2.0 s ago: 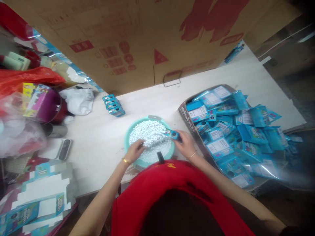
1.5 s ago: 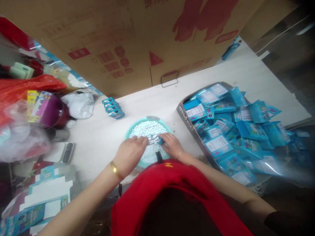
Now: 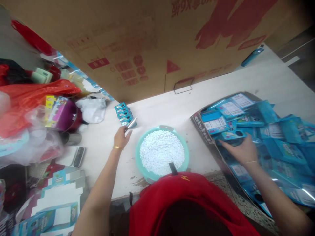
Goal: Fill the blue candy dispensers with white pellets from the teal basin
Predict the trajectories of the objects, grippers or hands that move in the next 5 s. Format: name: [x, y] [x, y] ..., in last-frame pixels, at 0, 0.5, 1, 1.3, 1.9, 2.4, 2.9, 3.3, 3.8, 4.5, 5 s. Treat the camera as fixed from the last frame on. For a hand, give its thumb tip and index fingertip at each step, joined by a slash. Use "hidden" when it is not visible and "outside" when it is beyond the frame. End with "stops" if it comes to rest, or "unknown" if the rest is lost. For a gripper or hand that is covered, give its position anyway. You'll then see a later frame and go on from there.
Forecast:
narrow metal scoop: [131, 124] [161, 159] [164, 156] [163, 156] [167, 146] [171, 149] [157, 143] [164, 144] [172, 145] [165, 142] [170, 146]
blue candy dispenser: [232, 136] [210, 157] [179, 156] [175, 137] [191, 129] [178, 146] [183, 140] [190, 136] [177, 141] [189, 136] [184, 140]
left hand: [132, 132]/[129, 128] [161, 164]/[161, 162] [165, 157]/[164, 156] [164, 156]/[163, 154] [161, 150]/[161, 147] [164, 155]/[164, 150] [154, 147]/[154, 146] [167, 146]/[166, 144] [164, 150]/[164, 148] [164, 145]/[164, 144] [163, 151]/[164, 147]
right hand: [221, 141]/[238, 134] [213, 156]/[209, 148] [179, 148]/[175, 148] [177, 130]/[173, 131] [191, 131]/[191, 125] [182, 150]/[179, 143] [185, 147]/[185, 139] [192, 141]/[193, 133] [183, 146]/[179, 139] [190, 142]/[191, 134] [188, 145]/[186, 137]

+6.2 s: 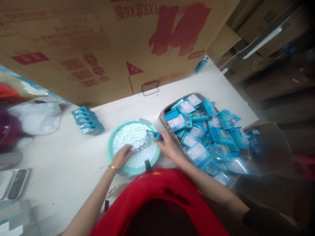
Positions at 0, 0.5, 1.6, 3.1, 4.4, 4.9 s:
narrow metal scoop: [140, 147] [139, 148] [133, 149] [97, 128] [142, 149] [131, 148]
blue candy dispenser: [154, 136] [142, 146] [149, 142] [95, 132] [95, 135] [95, 135]
blue candy dispenser: [177, 122] [177, 122] [177, 122] [177, 120] [166, 152] [155, 144]
left hand: [134, 151]/[133, 149] [128, 156]/[129, 155] [125, 155]/[126, 152] [100, 135]/[93, 136] [142, 149]/[143, 146] [124, 156]/[124, 151]
right hand: [156, 141]/[156, 133] [150, 149]/[144, 143] [154, 145]/[150, 139] [177, 128]/[174, 118] [172, 153]/[167, 147] [160, 151]/[160, 140]

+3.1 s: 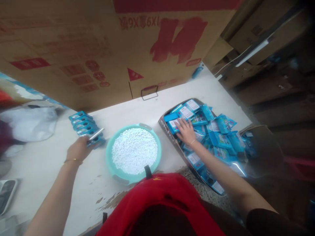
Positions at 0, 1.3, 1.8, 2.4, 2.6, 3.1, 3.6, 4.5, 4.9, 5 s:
narrow metal scoop: [96, 134] [142, 154] [132, 155] [142, 161] [141, 158] [129, 153] [137, 153] [128, 156] [139, 152] [139, 152]
blue candy dispenser: [177, 125] [168, 158] [156, 150] [147, 161] [147, 157] [157, 148] [157, 145] [153, 150] [155, 151] [155, 152]
left hand: [98, 142]/[91, 143] [142, 155]/[143, 152] [125, 163]/[126, 158] [138, 164]/[136, 165] [134, 162]/[132, 166] [127, 155]/[127, 155] [128, 158]/[128, 155] [124, 158]/[124, 158] [138, 152]/[137, 150] [133, 154]/[133, 151]
right hand: [177, 133]/[174, 123] [173, 158]/[169, 153] [161, 157]/[161, 145] [151, 167]/[146, 158] [152, 162]/[146, 155] [160, 154]/[158, 146] [161, 151]/[159, 143] [153, 154]/[153, 148] [157, 159]/[156, 151] [157, 158]/[157, 150]

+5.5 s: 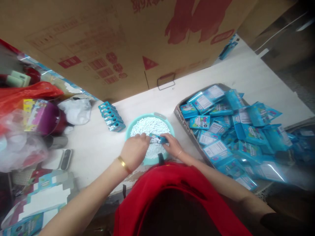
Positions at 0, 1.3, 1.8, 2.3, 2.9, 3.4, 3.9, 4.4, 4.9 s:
narrow metal scoop: [155, 140] [153, 141] [154, 140] [151, 139] [152, 139] [154, 140] [153, 135] [116, 130] [117, 129]
blue candy dispenser: [159, 139] [169, 133] [158, 139] [170, 133] [168, 134] [159, 140] [152, 140] [117, 133] [117, 130]
blue candy dispenser: [199, 122] [199, 122] [199, 122] [199, 122] [199, 122] [199, 122] [199, 122] [198, 123] [185, 143]
left hand: [145, 143]/[146, 145] [145, 143]/[145, 141] [145, 143]/[148, 146] [149, 141]/[150, 140] [144, 143]/[145, 140] [144, 146]/[146, 145] [144, 146]/[144, 141] [114, 137]/[113, 135] [116, 137]/[114, 133]
right hand: [164, 144]/[160, 137] [172, 139]/[172, 132] [165, 144]/[159, 136] [173, 139]/[172, 132] [171, 140]/[169, 132] [165, 144]/[161, 137] [185, 132]/[192, 123] [196, 125]/[204, 127] [182, 147]/[182, 134]

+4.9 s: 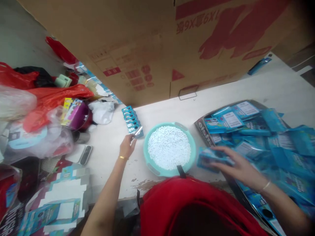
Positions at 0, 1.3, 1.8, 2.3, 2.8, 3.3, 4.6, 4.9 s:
narrow metal scoop: [138, 132] [178, 150] [159, 142] [173, 147] [179, 147] [164, 145] [160, 143] [174, 143]
blue candy dispenser: [215, 159] [181, 150] [191, 146] [195, 144] [180, 147] [194, 142] [187, 144] [195, 141]
left hand: [136, 140]/[135, 136] [168, 153]/[169, 152] [156, 145]/[157, 144] [166, 150]/[166, 146] [170, 150]/[170, 151] [161, 148]/[162, 147] [156, 146]/[158, 146] [171, 149]/[174, 146]
right hand: [213, 163]/[211, 148] [185, 155]/[182, 148] [194, 151]/[194, 144] [197, 150]/[199, 142] [185, 152]/[181, 145] [196, 148]/[197, 140] [191, 150]/[190, 142] [198, 147]/[200, 140]

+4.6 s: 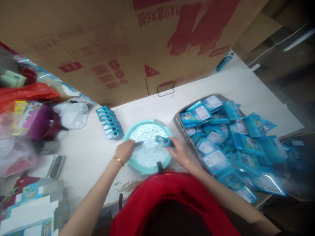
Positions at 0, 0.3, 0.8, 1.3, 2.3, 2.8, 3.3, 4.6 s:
narrow metal scoop: [139, 144] [155, 142] [151, 147] [152, 142] [151, 147] [151, 149] [143, 143] [153, 150]
blue candy dispenser: [164, 142] [170, 138] [161, 143] [161, 144] [162, 143] [158, 147] [143, 148] [115, 140]
left hand: [135, 148]/[136, 147] [152, 148]/[155, 144] [142, 152]/[144, 149] [141, 148]/[143, 147] [142, 153]/[144, 149] [141, 154]/[145, 153] [138, 153]/[137, 149] [152, 152]/[153, 150]
right hand: [168, 147]/[166, 139] [173, 144]/[174, 137] [166, 148]/[164, 141] [164, 149]/[162, 142] [166, 148]/[164, 141] [162, 152]/[160, 145] [177, 141]/[175, 131] [185, 165]/[183, 157]

